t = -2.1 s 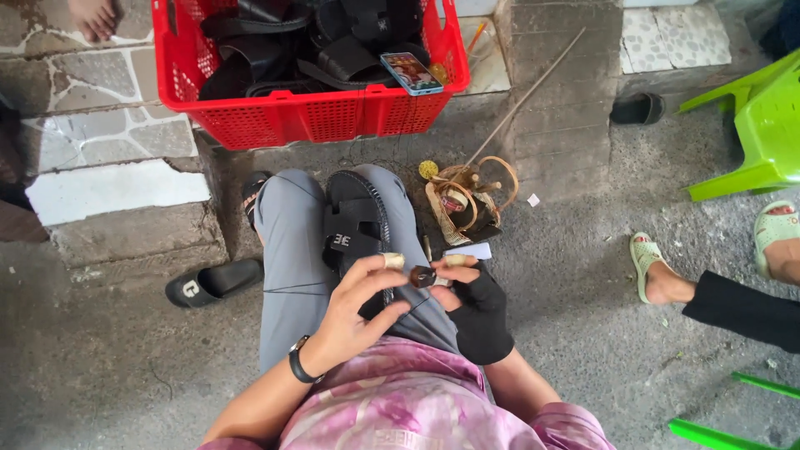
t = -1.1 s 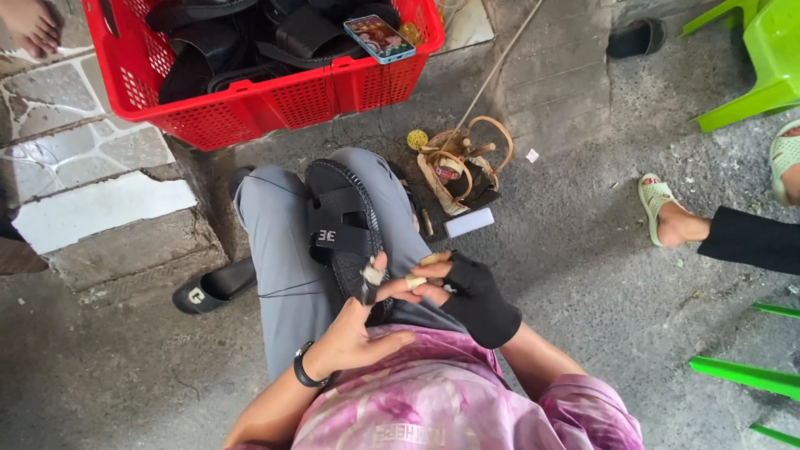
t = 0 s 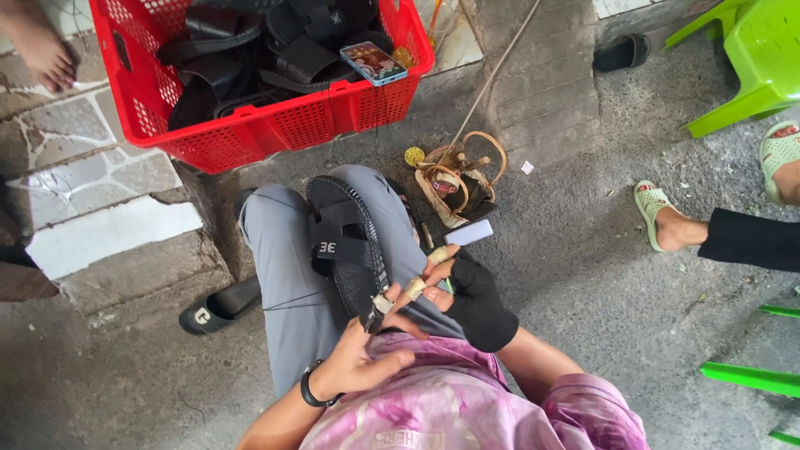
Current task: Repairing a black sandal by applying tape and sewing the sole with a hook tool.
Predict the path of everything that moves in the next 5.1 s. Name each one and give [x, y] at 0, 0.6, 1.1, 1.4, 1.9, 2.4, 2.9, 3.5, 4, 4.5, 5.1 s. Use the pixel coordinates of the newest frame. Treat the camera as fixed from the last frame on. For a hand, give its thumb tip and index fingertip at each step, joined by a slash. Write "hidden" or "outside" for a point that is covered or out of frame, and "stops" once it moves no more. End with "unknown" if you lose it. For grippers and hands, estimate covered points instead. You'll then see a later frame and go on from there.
left hand: [410, 355]/[393, 286] [401, 342]/[363, 274] [341, 305]/[339, 291] [371, 328]/[332, 260] [386, 329]/[365, 273] [384, 332]/[354, 268] [363, 305]/[335, 257] [366, 311]/[323, 257] [389, 320]/[357, 267] [385, 308]/[339, 255] [360, 304]/[311, 249]
right hand: [428, 290]/[425, 288] [421, 289]/[427, 269] [468, 257]/[452, 244] [424, 291]/[454, 253] [420, 294]/[433, 269] [415, 292]/[424, 264] [390, 294]/[394, 277] [403, 301]/[409, 297] [455, 238]/[448, 222] [401, 292]/[393, 266] [387, 281]/[381, 260]

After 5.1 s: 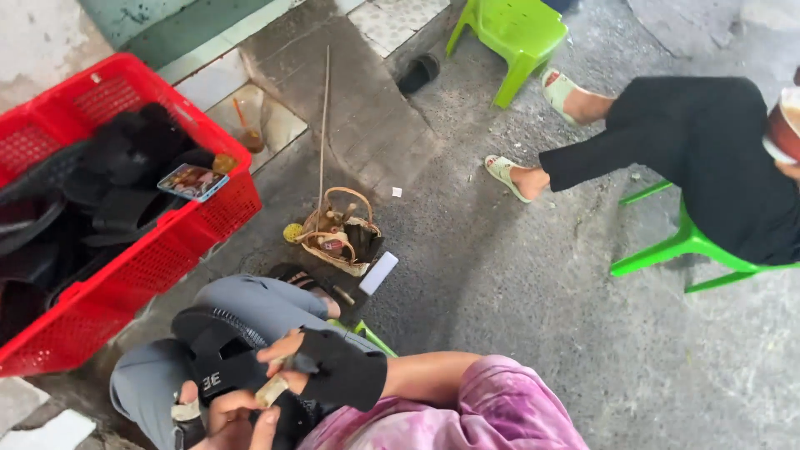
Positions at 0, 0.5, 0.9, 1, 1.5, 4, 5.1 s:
left hand: [273, 406]/[197, 384] [252, 397]/[233, 387] [247, 401]/[179, 389] [260, 402]/[206, 392] [254, 396]/[205, 397] outside outside
right hand: [280, 372]/[262, 357] [276, 374]/[252, 376] [271, 395]/[248, 380] [266, 390]/[249, 391] [277, 390]/[262, 376] unknown

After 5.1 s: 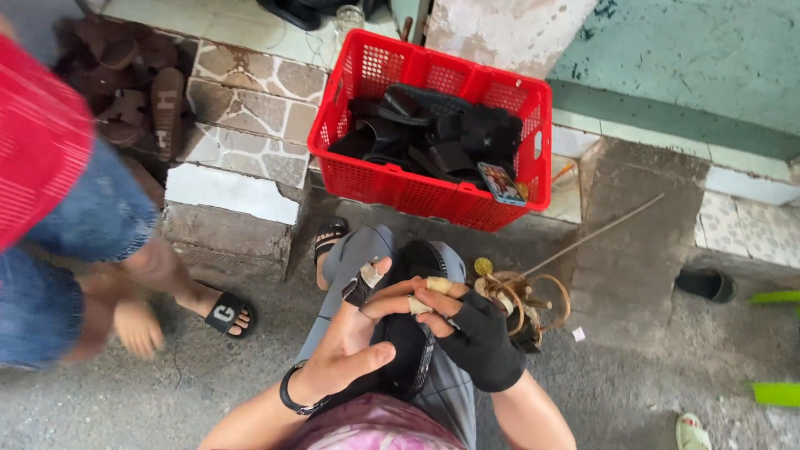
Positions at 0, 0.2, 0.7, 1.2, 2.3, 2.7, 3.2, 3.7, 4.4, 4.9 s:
left hand: [391, 346]/[383, 264] [396, 345]/[389, 267] [422, 354]/[426, 317] [414, 367]/[413, 286] [401, 415]/[427, 364] [406, 433]/[438, 383] [404, 378]/[415, 354] [407, 380]/[414, 351] [394, 365]/[421, 360] [411, 420]/[421, 369]
right hand: [424, 314]/[422, 290] [432, 321]/[431, 298] [432, 325]/[431, 306] [423, 345]/[428, 307] [426, 403]/[421, 373] [426, 397]/[421, 392] [500, 378]/[472, 354] [497, 376]/[464, 337] [455, 387]/[452, 359] [451, 389]/[447, 377]

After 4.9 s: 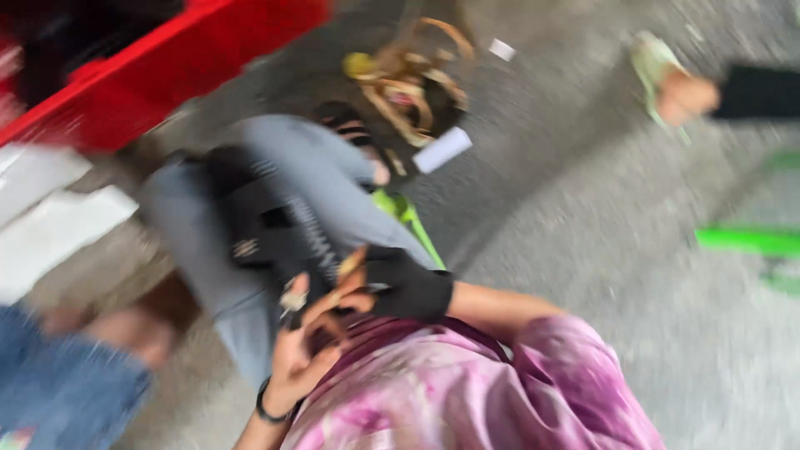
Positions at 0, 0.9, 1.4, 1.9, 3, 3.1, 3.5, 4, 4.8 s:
left hand: [340, 348]/[322, 287] [332, 347]/[315, 267] [347, 349]/[317, 292] [367, 365]/[347, 302] [189, 200]/[180, 201] [195, 195]/[190, 201] [170, 193]/[199, 184] [199, 192]/[210, 204] [206, 177]/[231, 183]
right hand: [348, 302]/[338, 292] [360, 312]/[347, 291] [353, 301]/[337, 277] [348, 314]/[330, 298] [391, 154]/[393, 142] [388, 143]/[390, 135] [397, 134]/[393, 128] [401, 135]/[391, 134] [380, 133]/[384, 127]

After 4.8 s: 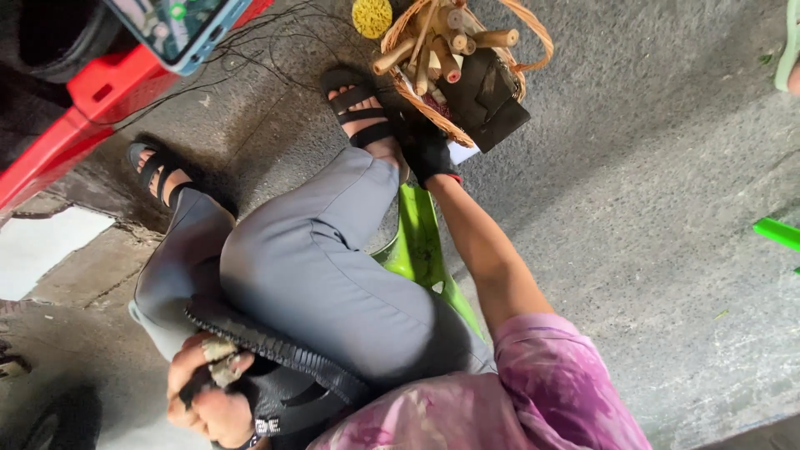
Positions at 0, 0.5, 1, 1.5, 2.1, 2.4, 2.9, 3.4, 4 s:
black sandal with metal logo: [281, 373] [281, 373] [294, 344] [302, 340] [293, 351] [299, 343] [295, 384] [304, 368] [295, 390]
wooden-handled hook tool: hidden [418, 208] [392, 398] [381, 403] [372, 384] [371, 372] [383, 382] [355, 395] [354, 414]
black sewing thread: [253, 398] [253, 398] [253, 398] [253, 398] [253, 398] [253, 398] [253, 398] [256, 402] [260, 426]
left hand: [188, 387]/[221, 350] [196, 370]/[193, 337] outside/[310, 437] [337, 428]/[306, 427] [342, 433]/[281, 428] [347, 437]/[299, 404] outside [333, 447]/[325, 447] outside
right hand: [400, 129]/[404, 113] [421, 226]/[420, 200] [380, 437]/[362, 420] [380, 446]/[347, 436] [374, 413]/[340, 409] [382, 407]/[334, 407] [356, 436]/[351, 423] outside/[329, 440] outside/[314, 449]

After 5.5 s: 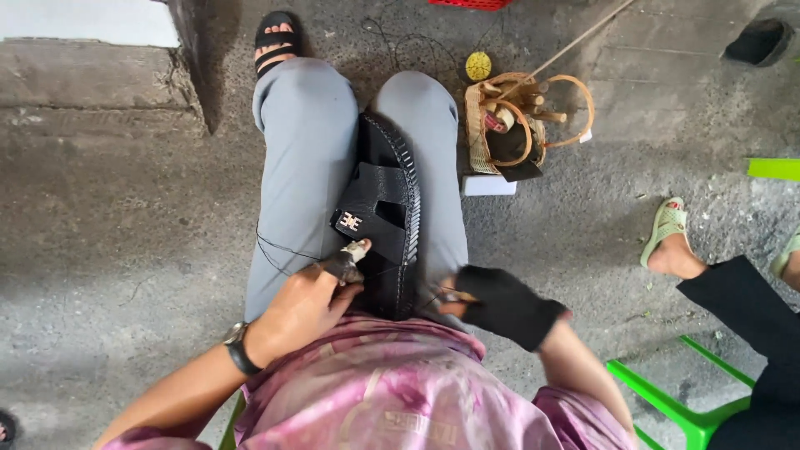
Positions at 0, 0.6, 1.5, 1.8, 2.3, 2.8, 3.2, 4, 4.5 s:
black sandal with metal logo: [380, 215] [375, 214] [375, 214] [375, 214] [376, 213] [375, 236] stops
wooden-handled hook tool: [455, 295] [419, 282] [468, 255] [438, 272] [434, 266] [480, 297] [440, 342] [433, 355] [438, 329]
black sewing thread: [288, 254] [277, 256] [287, 223] [322, 261] [400, 264] [425, 318] [280, 291] [286, 292] [292, 274]
left hand: [369, 287]/[349, 276] [378, 321]/[370, 309] [343, 274]/[325, 266] [352, 282]/[356, 310] [381, 291]/[359, 285] [163, 390]/[242, 229] outside/[367, 341] outside/[363, 347] outside/[361, 340]
right hand: [441, 302]/[443, 288] [401, 284]/[392, 281] [475, 239]/[465, 214] [427, 266]/[415, 259] [416, 261]/[405, 256] [451, 298]/[462, 269] [411, 344]/[404, 326] [422, 315]/[428, 326] [422, 305]/[430, 290]

